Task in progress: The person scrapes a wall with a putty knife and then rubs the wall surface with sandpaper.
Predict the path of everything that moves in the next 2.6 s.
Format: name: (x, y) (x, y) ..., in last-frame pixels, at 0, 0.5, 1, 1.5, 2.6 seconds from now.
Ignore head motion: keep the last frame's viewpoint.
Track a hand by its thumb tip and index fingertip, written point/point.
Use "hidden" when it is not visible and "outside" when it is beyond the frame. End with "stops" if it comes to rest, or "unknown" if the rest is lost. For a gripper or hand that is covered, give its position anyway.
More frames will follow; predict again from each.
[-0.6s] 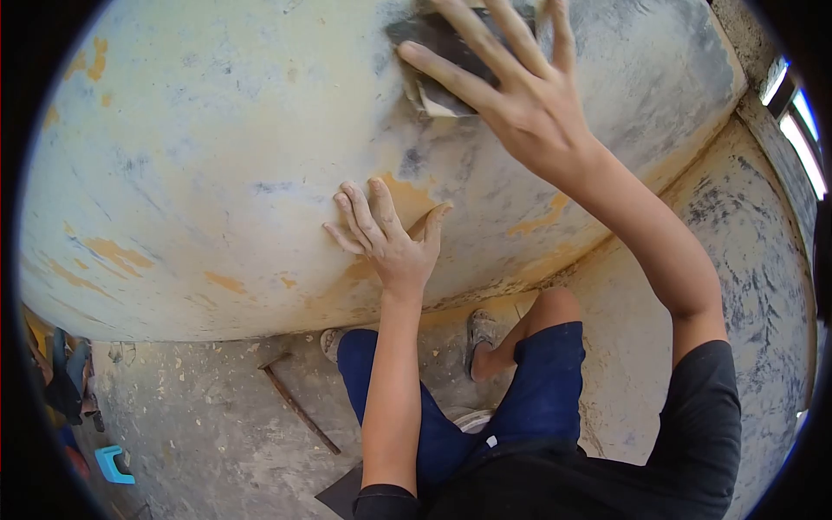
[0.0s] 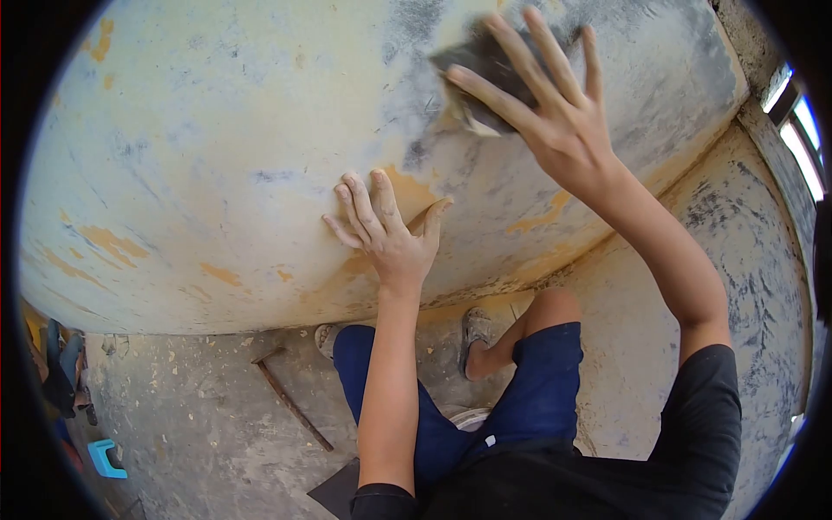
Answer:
dark folded sandpaper: (494, 78) (534, 88) (529, 88) (525, 87) (474, 71)
right hand: (521, 94)/(449, 74) (541, 99)/(481, 80) (545, 95)/(481, 81) (542, 100)/(479, 78) (522, 100)/(451, 64)

